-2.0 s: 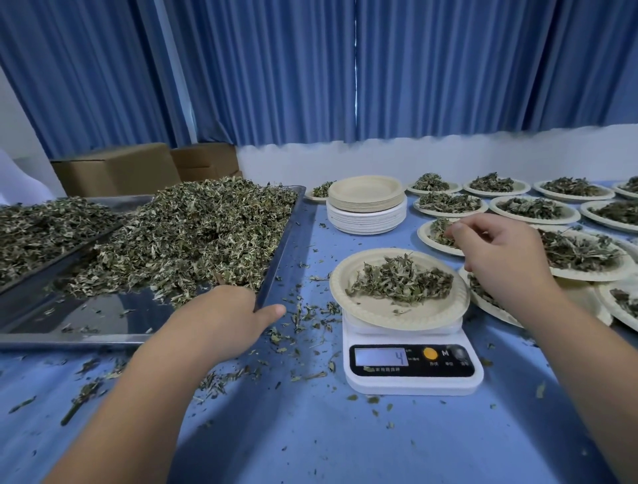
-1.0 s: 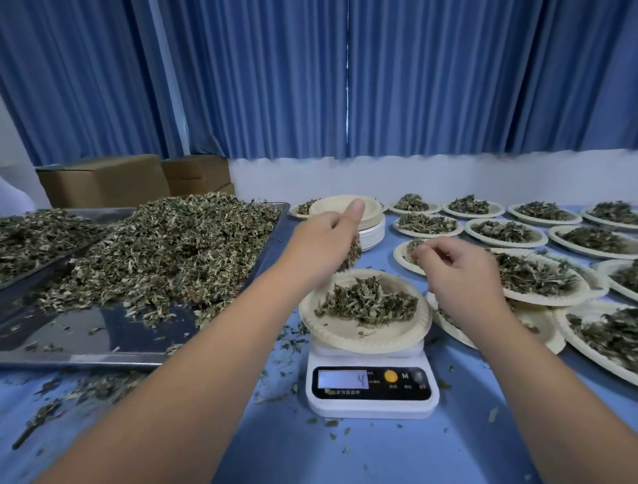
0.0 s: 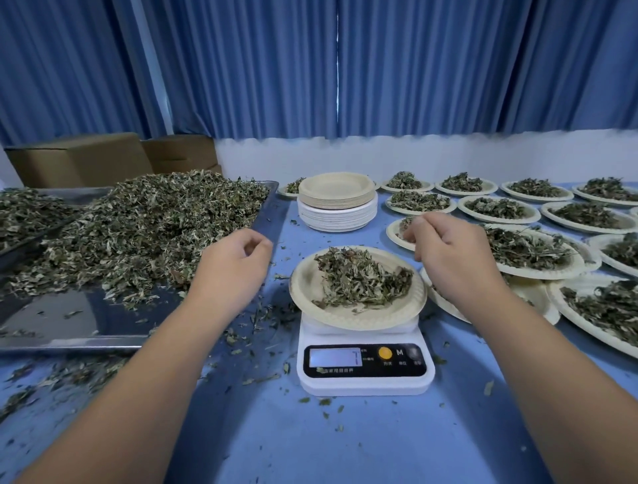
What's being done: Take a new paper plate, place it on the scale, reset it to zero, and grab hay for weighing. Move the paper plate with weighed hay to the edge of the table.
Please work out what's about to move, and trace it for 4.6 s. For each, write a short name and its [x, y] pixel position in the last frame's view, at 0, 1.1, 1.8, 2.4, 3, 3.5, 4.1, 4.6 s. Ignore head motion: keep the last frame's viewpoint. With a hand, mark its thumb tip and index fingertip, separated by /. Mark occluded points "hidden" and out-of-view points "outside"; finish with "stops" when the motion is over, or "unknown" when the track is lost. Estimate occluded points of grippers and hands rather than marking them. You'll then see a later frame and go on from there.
beige paper plate with hay: [358, 288] [373, 254] [479, 187] [474, 211] stops
beige paper plate: [337, 186] [337, 186] [337, 186] [337, 186] [337, 186] [327, 185] [322, 180] [321, 188]
left hand: [265, 239]/[273, 250] [300, 220]/[324, 233] [300, 223]/[318, 237] [292, 223]/[312, 237] [292, 226]/[312, 237] [293, 227]/[310, 236] stops
right hand: [417, 220]/[406, 243] [427, 233]/[417, 244] [537, 186]/[529, 195] [524, 208]/[519, 215] [474, 181]/[474, 196] [328, 201]/[330, 202] [331, 184]/[327, 186] [339, 210]/[331, 209]

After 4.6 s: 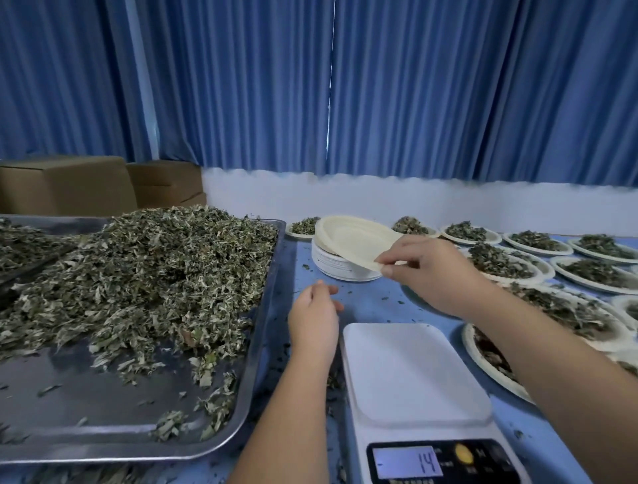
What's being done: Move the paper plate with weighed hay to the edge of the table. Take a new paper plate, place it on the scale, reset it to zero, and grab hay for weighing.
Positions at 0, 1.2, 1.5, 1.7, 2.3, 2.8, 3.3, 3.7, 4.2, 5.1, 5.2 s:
beige paper plate: [363, 242] [423, 375] stops
handful of dried hay: hidden hidden hidden hidden [208, 380] [207, 389] [207, 399] [227, 349] [430, 338] [417, 375] [417, 375]
left hand: [319, 281]/[338, 290] [291, 249]/[304, 249] [259, 299]/[225, 285] [265, 321]/[241, 326] [274, 291]/[246, 325] [274, 378]/[246, 368] [251, 395]/[208, 434] [262, 339]/[264, 360] [453, 311]/[431, 335] [251, 335]/[263, 320] [240, 335]/[255, 327]
right hand: [382, 268]/[374, 266] [491, 331]/[470, 328] [488, 332]/[472, 334] [495, 330]/[481, 335] [492, 336]/[474, 344] [499, 336]/[478, 344] [495, 339]/[475, 347] [496, 337]/[480, 348] [496, 340]/[482, 352] [494, 334]/[475, 342] [495, 335]/[476, 341]

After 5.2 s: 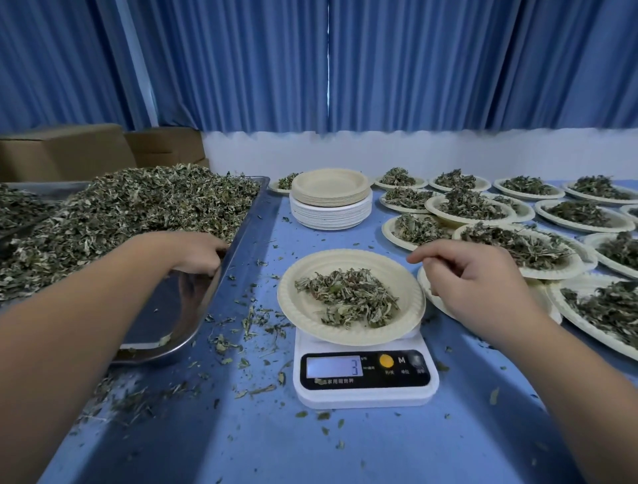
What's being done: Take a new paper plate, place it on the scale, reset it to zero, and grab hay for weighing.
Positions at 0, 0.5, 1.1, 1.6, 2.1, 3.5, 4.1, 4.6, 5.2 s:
handful of dried hay: hidden hidden [158, 283] [149, 314] hidden [315, 194] [349, 285] stops
left hand: [213, 276]/[228, 271] [206, 259]/[226, 256] [219, 229]/[211, 251] [217, 247]/[212, 280] [226, 307]/[189, 338] [344, 200]/[326, 209] [389, 189]/[391, 230] [302, 196]/[332, 225] [286, 239]/[297, 240]

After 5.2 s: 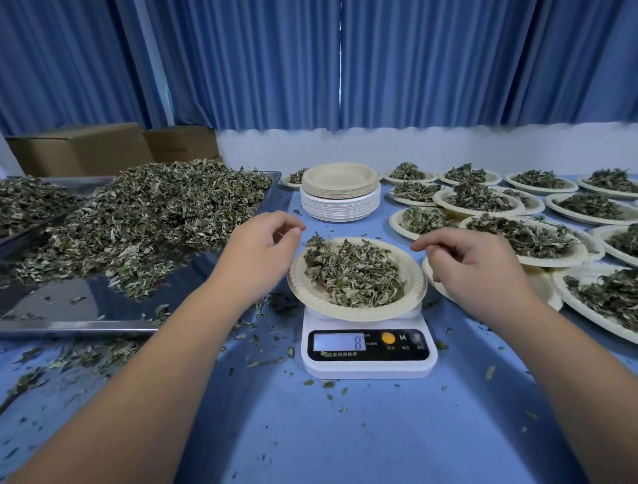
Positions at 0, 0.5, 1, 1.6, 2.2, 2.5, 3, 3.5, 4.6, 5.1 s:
small tuft of dried hay: hidden hidden [379, 262] [377, 225] [355, 220] [357, 221] [351, 233] [365, 222] hidden hidden
left hand: [295, 226]/[306, 227] [337, 226]/[347, 216] [382, 266]/[390, 248] [386, 230]/[392, 221] [348, 221]/[372, 209] [346, 215]/[374, 207] [330, 230]/[369, 220] [356, 215]/[367, 205] [204, 230]/[217, 234] [257, 235]/[266, 239]

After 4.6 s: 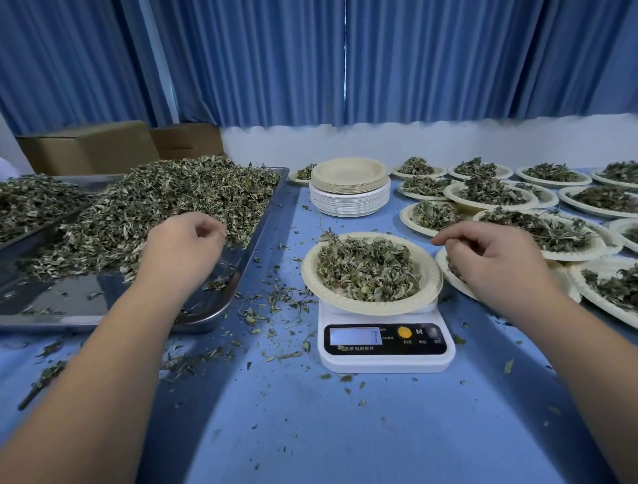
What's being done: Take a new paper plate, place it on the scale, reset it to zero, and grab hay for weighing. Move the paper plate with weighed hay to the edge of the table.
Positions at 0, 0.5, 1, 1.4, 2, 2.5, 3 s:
beige paper plate: [372, 273] [372, 273] [371, 273] [379, 259] outside outside outside
left hand: [218, 226]/[230, 229] [270, 230]/[280, 234] [323, 246]/[301, 229] [325, 231]/[319, 219] [564, 193]/[551, 170] [585, 227]/[612, 230] [578, 234]/[607, 237]
right hand: [451, 242]/[429, 246] [450, 247]/[430, 246] [434, 245]/[438, 276] [448, 248]/[437, 246] outside outside outside

